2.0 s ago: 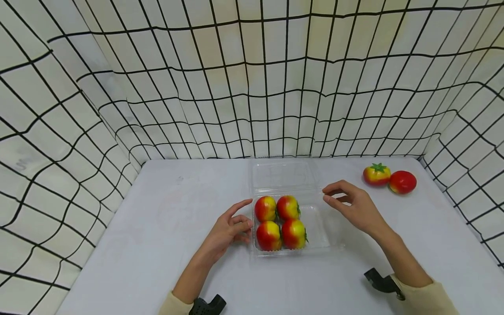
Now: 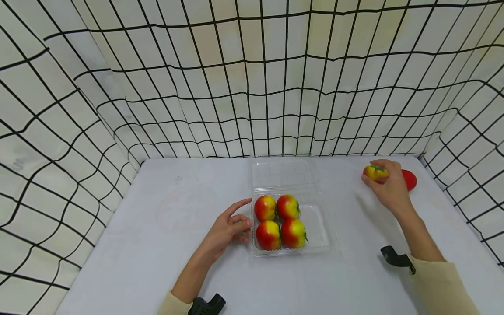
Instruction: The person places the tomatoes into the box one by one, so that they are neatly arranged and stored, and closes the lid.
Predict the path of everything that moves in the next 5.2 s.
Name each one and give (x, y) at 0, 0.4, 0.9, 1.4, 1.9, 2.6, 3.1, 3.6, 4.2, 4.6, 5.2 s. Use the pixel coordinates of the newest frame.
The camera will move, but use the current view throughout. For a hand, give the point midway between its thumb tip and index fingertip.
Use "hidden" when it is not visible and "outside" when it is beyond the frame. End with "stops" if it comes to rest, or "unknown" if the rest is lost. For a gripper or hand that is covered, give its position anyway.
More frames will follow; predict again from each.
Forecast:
red and yellow tomato: (376, 174) (377, 173) (377, 173) (377, 173) (377, 173) (364, 176) (363, 179) (359, 182) (345, 182) (339, 183) (330, 186)
right hand: (356, 171) (359, 170) (362, 168) (364, 168) (366, 170) (355, 176) (351, 178) (344, 180) (330, 179) (328, 178) (321, 182)

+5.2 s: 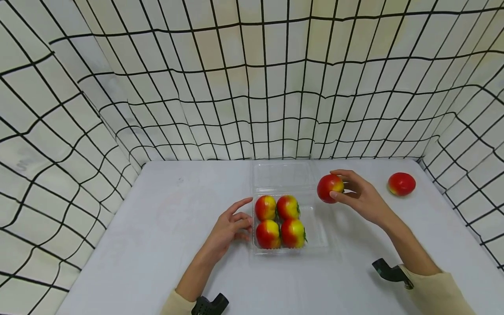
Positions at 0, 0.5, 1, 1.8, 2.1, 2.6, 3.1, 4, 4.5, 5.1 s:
red and yellow tomato: (330, 188) (323, 194) (317, 199) (314, 201) (312, 203) stops
right hand: (321, 184) (314, 190) (308, 194) (303, 197) (302, 199) (300, 202) (300, 203) (300, 203) (303, 200) (315, 192)

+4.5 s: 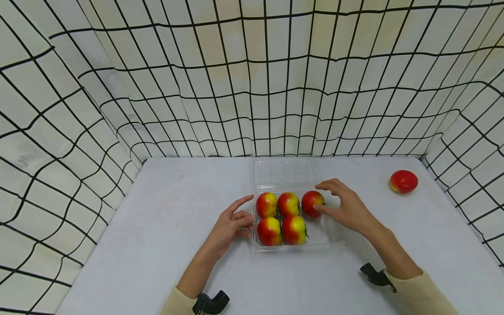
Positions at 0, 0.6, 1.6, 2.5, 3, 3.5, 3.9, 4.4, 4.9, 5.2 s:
right hand: (304, 198) (317, 190) (347, 178) (373, 173) (381, 175) (386, 176) (390, 178) stops

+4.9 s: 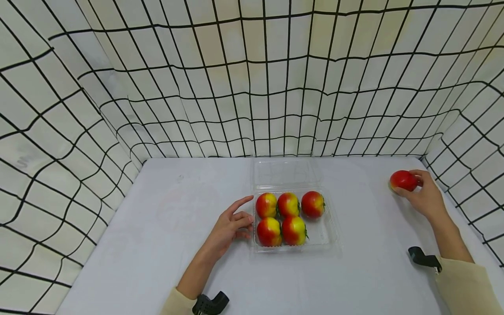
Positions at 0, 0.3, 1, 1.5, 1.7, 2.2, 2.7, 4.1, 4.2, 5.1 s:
red tomato: (403, 181) (401, 182) (391, 182) (383, 181) (384, 181) (373, 184) (368, 186) (350, 189) (349, 189) (336, 197)
right hand: (394, 180) (393, 180) (382, 180) (373, 181) (373, 179) (358, 183) (350, 185) (333, 187) (333, 187) (324, 194)

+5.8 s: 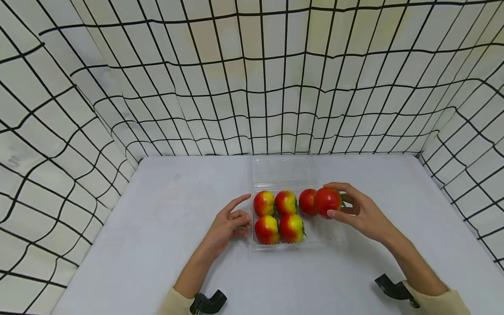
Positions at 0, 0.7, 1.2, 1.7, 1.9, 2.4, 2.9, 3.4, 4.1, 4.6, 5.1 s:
red tomato: (328, 202) (324, 208) (324, 214) (320, 220) (318, 223) (317, 225) stops
right hand: (316, 199) (313, 205) (311, 211) (308, 217) (306, 219) (305, 224) (305, 219) (317, 198) (320, 184) (315, 181) (313, 181)

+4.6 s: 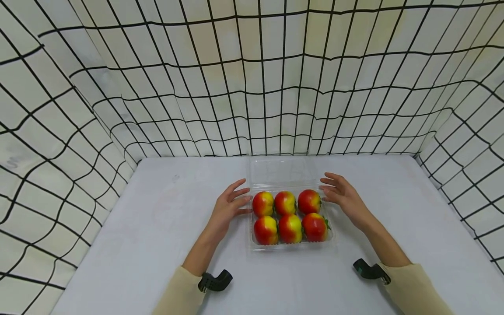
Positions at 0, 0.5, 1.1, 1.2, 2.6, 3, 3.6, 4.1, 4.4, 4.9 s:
clear plastic box with hinged lid: (287, 202) (287, 202) (287, 199) (287, 199) (289, 193) (289, 192) stops
left hand: (237, 188) (236, 185) (237, 184) (237, 184) (238, 182) (240, 173) (241, 171) (240, 169) (239, 162) (238, 154)
right hand: (313, 182) (311, 182) (312, 181) (312, 182) (313, 181) (313, 181) (314, 170) (315, 165) stops

